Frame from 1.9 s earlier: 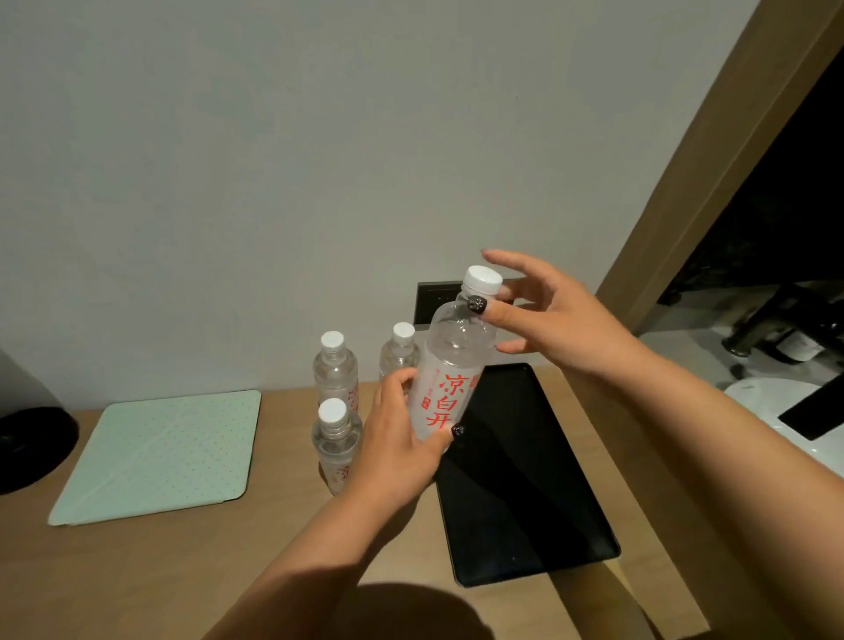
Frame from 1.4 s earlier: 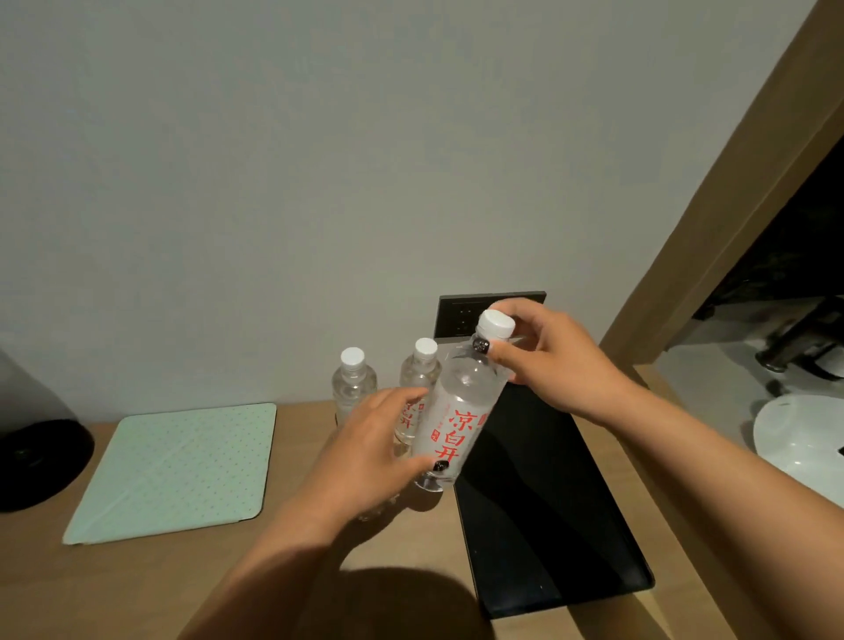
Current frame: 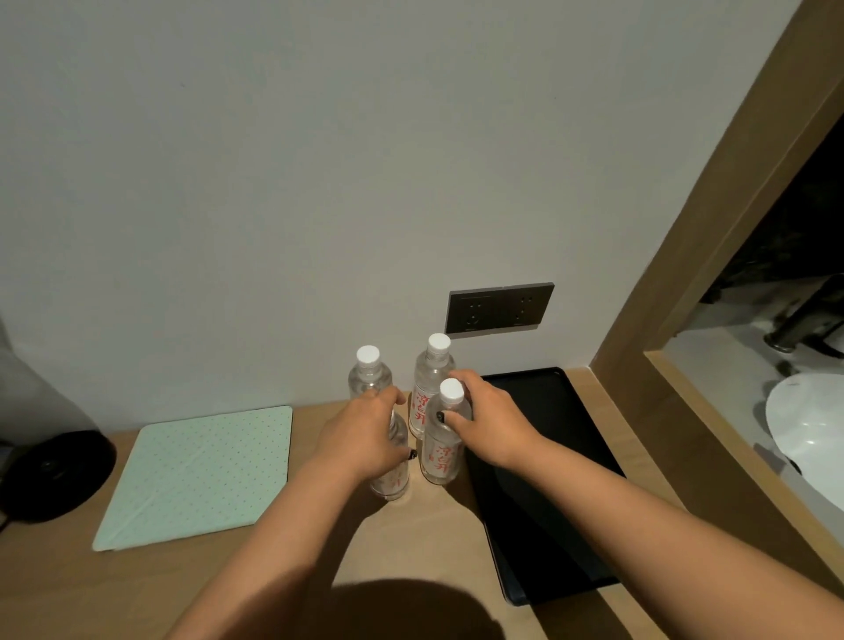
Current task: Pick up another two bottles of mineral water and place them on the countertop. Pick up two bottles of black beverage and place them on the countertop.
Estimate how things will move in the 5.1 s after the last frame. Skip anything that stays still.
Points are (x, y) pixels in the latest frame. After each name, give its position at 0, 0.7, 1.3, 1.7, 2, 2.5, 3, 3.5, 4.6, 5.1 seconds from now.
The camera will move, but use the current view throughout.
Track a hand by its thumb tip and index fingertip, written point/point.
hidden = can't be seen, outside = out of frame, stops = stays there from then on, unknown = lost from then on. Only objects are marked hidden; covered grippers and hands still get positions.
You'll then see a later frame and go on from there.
clear water bottle with white cap: (444, 434) (459, 453) (459, 453) hidden hidden hidden hidden hidden hidden hidden
clear water bottle with white cap: (389, 458) (402, 473) (402, 473) hidden hidden hidden hidden hidden hidden hidden
left hand: (414, 448)/(407, 393) (549, 405)/(540, 341) outside outside outside outside outside outside outside outside
right hand: (442, 413)/(442, 372) (611, 436)/(641, 386) outside unknown

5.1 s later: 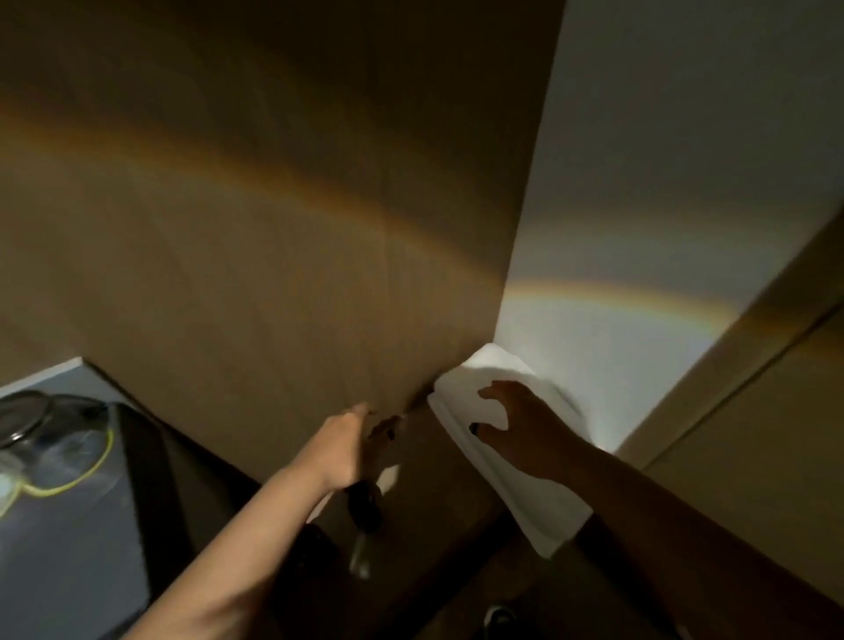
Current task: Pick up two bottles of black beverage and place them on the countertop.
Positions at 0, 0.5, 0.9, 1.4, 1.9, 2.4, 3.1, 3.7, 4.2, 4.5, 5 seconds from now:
black beverage bottle: hidden hidden (305, 521) (311, 533) (312, 527) (347, 511) (346, 559) (347, 574) (358, 549) (369, 537) (373, 535)
black beverage bottle: hidden (361, 499) (361, 499) (361, 499) (361, 499) (361, 499) (361, 499) (364, 496) (381, 476) (397, 471) (412, 490)
left hand: (389, 435)/(377, 404) (349, 466)/(331, 461) (316, 531)/(283, 525) (319, 534)/(298, 521) (303, 532)/(290, 522) (318, 499)/(318, 494) (300, 554)/(337, 527) (321, 546)/(338, 544) (325, 530)/(344, 516) (341, 521)/(354, 507) (346, 514)/(360, 509)
right hand: (471, 421)/(478, 381) (424, 406)/(417, 382) (377, 464)/(368, 448) (379, 513)/(364, 500) (370, 545)/(358, 540) (363, 536)/(357, 495) (379, 520)/(374, 502) (365, 495)/(359, 481) (397, 455)/(383, 448) (406, 442)/(386, 438) (403, 461)/(393, 479)

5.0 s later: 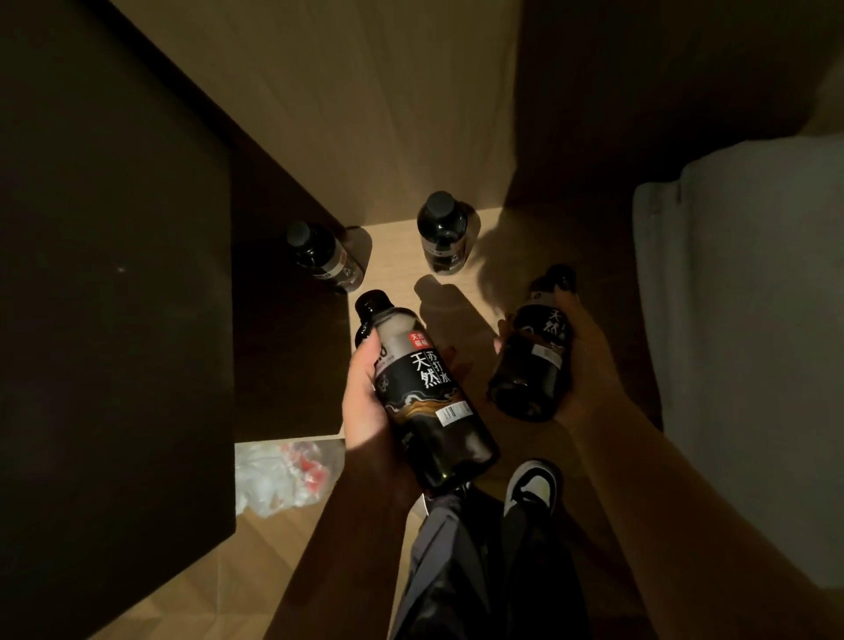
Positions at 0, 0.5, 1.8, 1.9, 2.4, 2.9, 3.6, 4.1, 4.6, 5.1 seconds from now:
black beverage bottle: (423, 395) (390, 411) hidden hidden hidden hidden hidden hidden hidden outside
black beverage bottle: (537, 347) (569, 390) hidden hidden hidden hidden hidden hidden hidden hidden
left hand: (388, 332)/(422, 331) (390, 352)/(429, 348) unknown
right hand: (551, 287)/(510, 303) (581, 326)/(494, 335) unknown

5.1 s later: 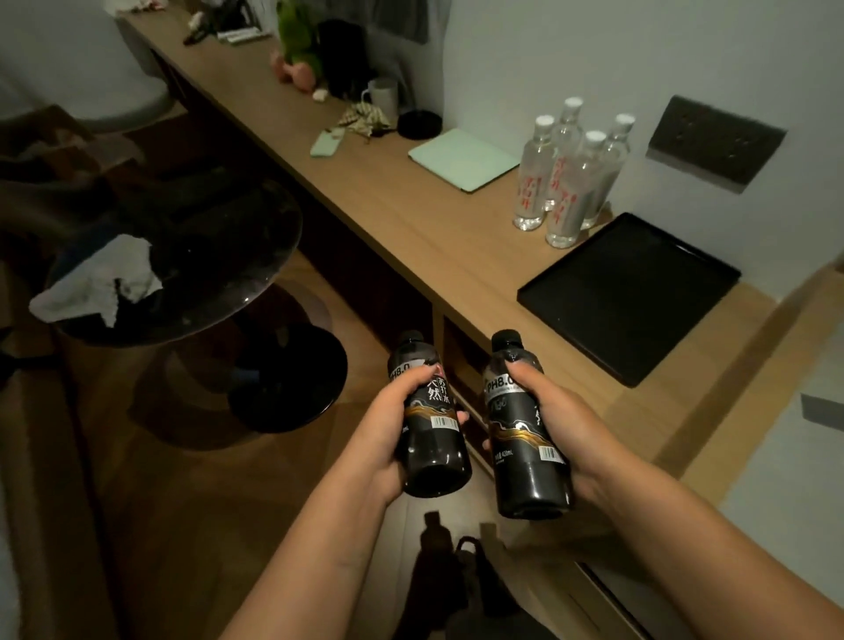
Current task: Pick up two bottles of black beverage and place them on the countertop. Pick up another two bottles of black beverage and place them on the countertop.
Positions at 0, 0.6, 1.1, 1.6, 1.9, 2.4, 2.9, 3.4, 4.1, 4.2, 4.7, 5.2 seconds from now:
clear water bottle with white cap: (534, 175) (534, 175) (534, 175) (534, 175) (534, 175) (534, 175) (536, 163) (531, 165) (530, 158) (530, 158) (530, 158) hidden
black beverage bottle: (427, 416) (448, 249) (472, 199) (504, 165) (503, 172) (495, 170) (491, 168) (491, 168) (491, 168) (491, 168) (491, 168) hidden
black beverage bottle: (524, 428) (529, 268) (535, 245) (568, 212) (555, 192) (534, 154) (525, 177) (528, 186) (522, 178) (522, 178) (522, 178) hidden
left hand: (443, 372)/(449, 379) (462, 224)/(469, 247) (500, 193)/(491, 213) (512, 199)/(514, 166) (513, 196)/(513, 177) (499, 197)/(512, 173) (534, 144)/(552, 115) (533, 144)/(549, 125) (578, 111)/(607, 86) (591, 123)/(627, 97) (724, 222)/(830, 201) outside
right hand: (502, 367)/(493, 393) (519, 226)/(510, 262) (547, 212)/(533, 246) (589, 190)/(574, 221) (586, 176)/(573, 205) (532, 169)/(565, 168) (514, 194)/(548, 185) (516, 202)/(551, 192) (575, 177)/(619, 179) (593, 181)/(644, 184) (766, 336)/outside unknown

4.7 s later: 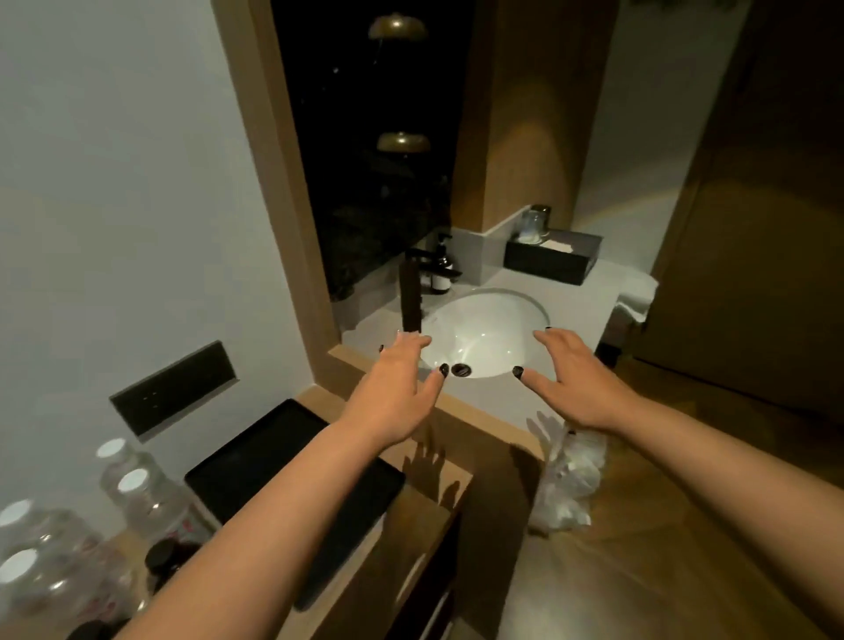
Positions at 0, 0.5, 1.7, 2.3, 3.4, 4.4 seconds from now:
left hand: (445, 368)/(433, 328) (671, 331)/(644, 302) (712, 248)/(705, 236) (759, 231)/(744, 223) (651, 214)/(638, 212) (578, 258)/(563, 260)
right hand: (514, 367)/(533, 326) (756, 329)/(765, 290) (744, 251)/(759, 238) (786, 227)/(790, 216) (676, 203)/(672, 199) (588, 242)/(577, 243)

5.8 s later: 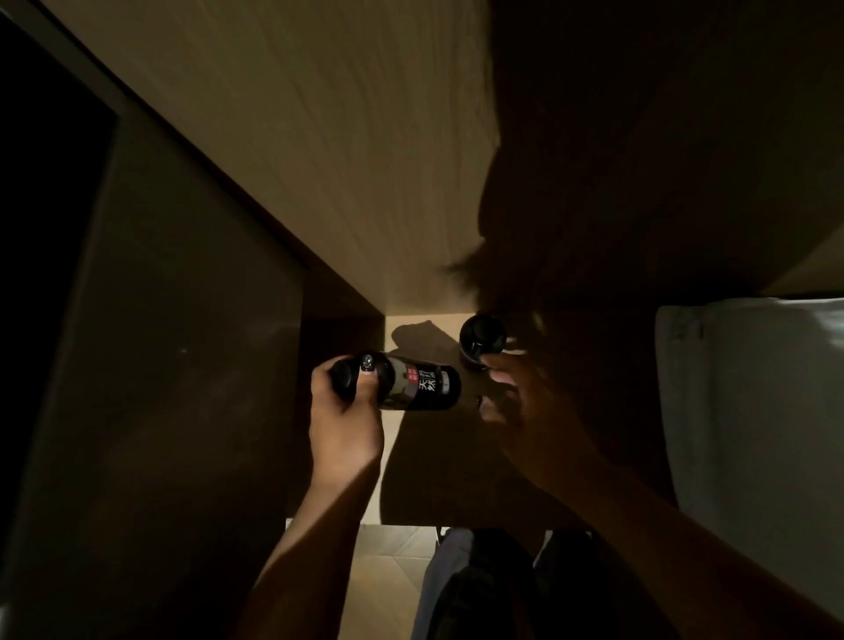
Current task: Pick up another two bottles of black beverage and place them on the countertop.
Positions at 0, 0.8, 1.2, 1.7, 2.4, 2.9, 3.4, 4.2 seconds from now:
black beverage bottle: (397, 383) (421, 415) (407, 438) (393, 451) (475, 497) outside hidden hidden
black beverage bottle: (483, 339) (483, 339) (475, 338) (476, 342) (628, 420) hidden hidden hidden
left hand: (365, 367)/(357, 347) (379, 359)/(418, 358) (374, 375)/(406, 378) (375, 399)/(398, 395) (433, 400)/(480, 422) unknown
right hand: (476, 397)/(481, 346) (423, 462)/(446, 391) (465, 346)/(463, 297) (462, 334)/(477, 305) (623, 453)/(659, 262) unknown

